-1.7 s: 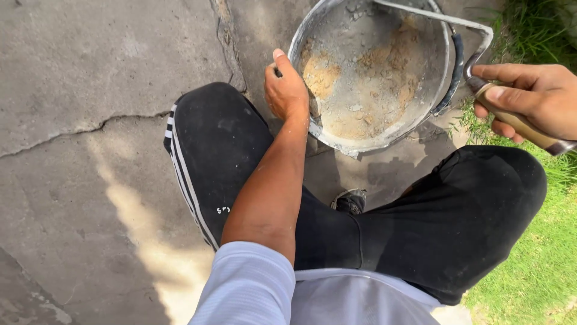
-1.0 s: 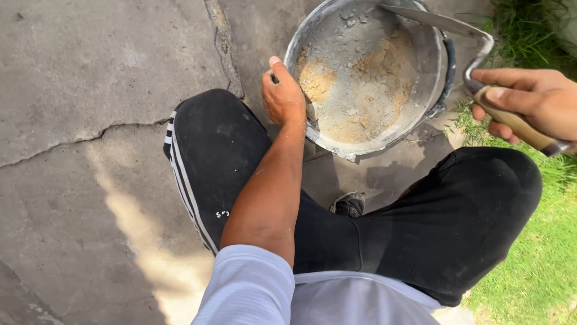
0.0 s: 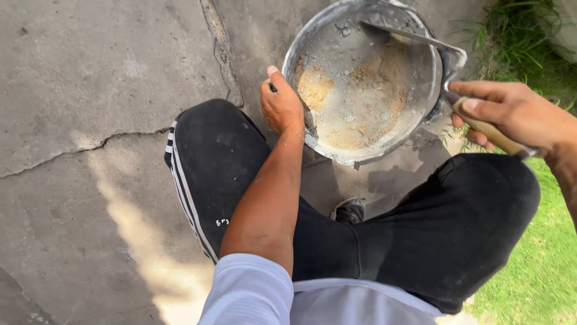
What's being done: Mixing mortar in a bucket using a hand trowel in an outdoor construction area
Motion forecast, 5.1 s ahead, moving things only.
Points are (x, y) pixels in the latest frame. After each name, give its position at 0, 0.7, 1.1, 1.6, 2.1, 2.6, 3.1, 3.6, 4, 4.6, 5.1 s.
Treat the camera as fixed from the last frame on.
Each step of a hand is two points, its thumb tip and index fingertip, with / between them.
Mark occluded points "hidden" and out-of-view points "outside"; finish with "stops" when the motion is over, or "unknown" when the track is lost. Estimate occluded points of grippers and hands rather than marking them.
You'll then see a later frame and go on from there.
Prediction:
hand trowel with wooden handle: (457, 69) (493, 78) (478, 89) (469, 90) (440, 105) (418, 57) (411, 111) (408, 93) (415, 128) (401, 107) (383, 53)
grey mortar bucket: (362, 83) (369, 83) (363, 88) (364, 80) (366, 85) (365, 86) (364, 82) (365, 84) (364, 95) (365, 85) (364, 95)
right hand: (466, 101)/(450, 83) (505, 111)/(479, 90) (487, 123)/(464, 104) (461, 133)/(454, 108) (456, 148)/(443, 114) (419, 93)/(422, 86) (414, 155)/(412, 125) (397, 125)/(399, 104) (419, 173)/(409, 138) (384, 140)/(388, 117) (424, 92)/(422, 82)

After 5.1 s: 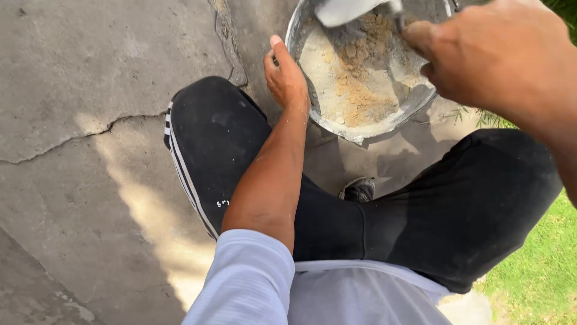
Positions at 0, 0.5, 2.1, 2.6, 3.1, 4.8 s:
hand trowel with wooden handle: (389, 9) outside (317, 22) (424, 42) outside hidden
grey mortar bucket: (370, 61) (373, 50) (377, 53) (380, 47) (373, 39) (375, 61)
left hand: (272, 38)/(281, 46) (271, 33)/(278, 43) (275, 35)/(270, 42) (275, 32)/(273, 41) (304, 89)/(309, 85) (295, 63)/(276, 54)
right hand: (434, 50)/(432, 40) outside/(337, 1) (330, 11)/(346, 17) (460, 46)/(473, 52) outside unknown

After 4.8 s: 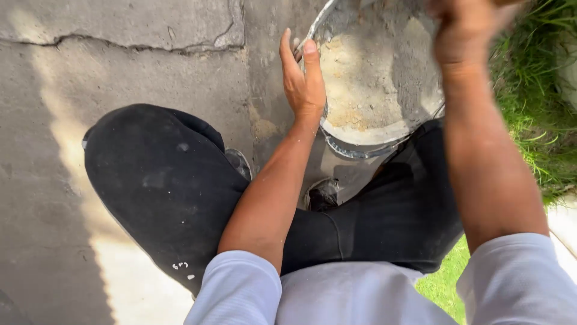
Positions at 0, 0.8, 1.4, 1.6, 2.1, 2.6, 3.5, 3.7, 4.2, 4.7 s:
hand trowel with wooden handle: hidden (392, 57) (392, 42) (414, 61) (385, 73) (389, 59) (396, 33) (426, 61) (380, 45) (423, 30)
grey mortar bucket: (386, 69) (391, 61) (388, 61) (389, 54) (394, 64) (392, 69) (392, 68) (391, 59) (389, 67) (391, 73)
left hand: (307, 43)/(286, 28) (294, 46)/(279, 34) (296, 48)/(283, 34) (295, 44)/(283, 32) (296, 47)/(281, 32) (300, 49)/(283, 34) (296, 44)/(281, 31) (295, 44)/(281, 31) (296, 47)/(282, 35) (300, 43)/(282, 32)

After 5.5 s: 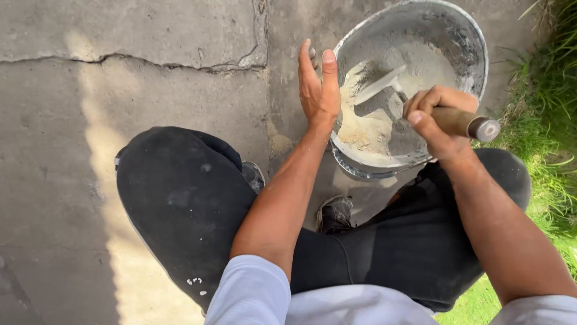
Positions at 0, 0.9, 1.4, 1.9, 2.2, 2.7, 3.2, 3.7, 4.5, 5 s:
hand trowel with wooden handle: (402, 96) (420, 94) (412, 55) (531, 9) (437, 65) (494, 46) (504, 74) (503, 106) (449, 96) (453, 97)
grey mortar bucket: (408, 88) (419, 89) (415, 81) (433, 72) (445, 88) (437, 79) (443, 88) (441, 91) (440, 85) (438, 83)
left hand: (326, 63)/(305, 47) (321, 81)/(307, 79) (326, 77)/(309, 74) (381, 1)/outside (362, 30)/(343, 21) (362, 29)/(343, 20) (364, 33)/(342, 25) (364, 31)/(347, 21) stops
right hand: (408, 117)/(421, 128) (423, 110)/(437, 123) (429, 63)/(432, 74) outside (442, 80)/(450, 91) (545, 69)/(550, 87) (548, 92)/(558, 106) (556, 141)/(565, 161) (469, 142)/(464, 106) (467, 118)/(449, 98)

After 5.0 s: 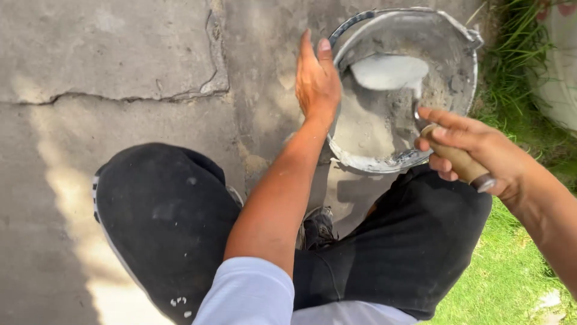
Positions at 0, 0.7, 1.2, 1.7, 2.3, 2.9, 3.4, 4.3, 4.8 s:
hand trowel with wooden handle: (417, 107) (422, 101) (409, 104) (401, 123) (409, 109) (412, 124) (422, 119) (420, 128) (414, 64)
grey mortar bucket: (402, 90) (404, 83) (396, 79) (407, 91) (406, 94) (407, 93) (404, 89) (401, 98) (404, 104)
left hand: (321, 41)/(305, 27) (325, 39)/(309, 27) (323, 41)/(308, 28) (323, 40)/(309, 29) (322, 44)/(308, 33) (323, 42)/(311, 30) (322, 42)/(310, 30) (318, 51)/(307, 37) (318, 51)/(308, 38)
right hand: (430, 130)/(414, 105) (435, 135)/(418, 108) (425, 141)/(412, 116) (410, 149)/(400, 121) (427, 140)/(415, 109) (423, 155)/(409, 121) (440, 154)/(424, 121) (440, 167)/(420, 133) (408, 107)/(407, 100)

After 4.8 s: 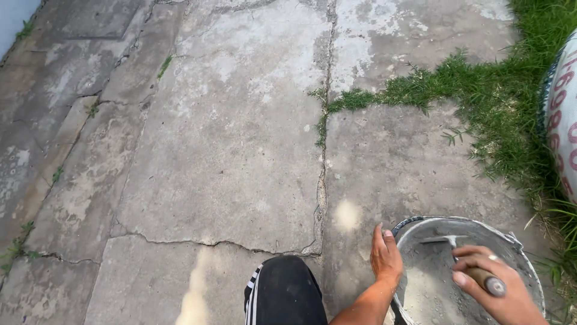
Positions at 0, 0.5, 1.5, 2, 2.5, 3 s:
hand trowel with wooden handle: (453, 246) (481, 264) (480, 246) (511, 250) (516, 294) outside
grey mortar bucket: (467, 280) (464, 277) (465, 268) (462, 267) (463, 271) (494, 283)
left hand: (387, 232)/(381, 224) (388, 227)/(380, 221) (389, 228)/(380, 219) (388, 227)/(381, 219) (390, 228)/(381, 220) (452, 253)/(440, 248)
right hand: (456, 276)/(457, 271) (497, 278)/(503, 289) (488, 254)/(498, 269) (544, 283)/(558, 291) outside outside

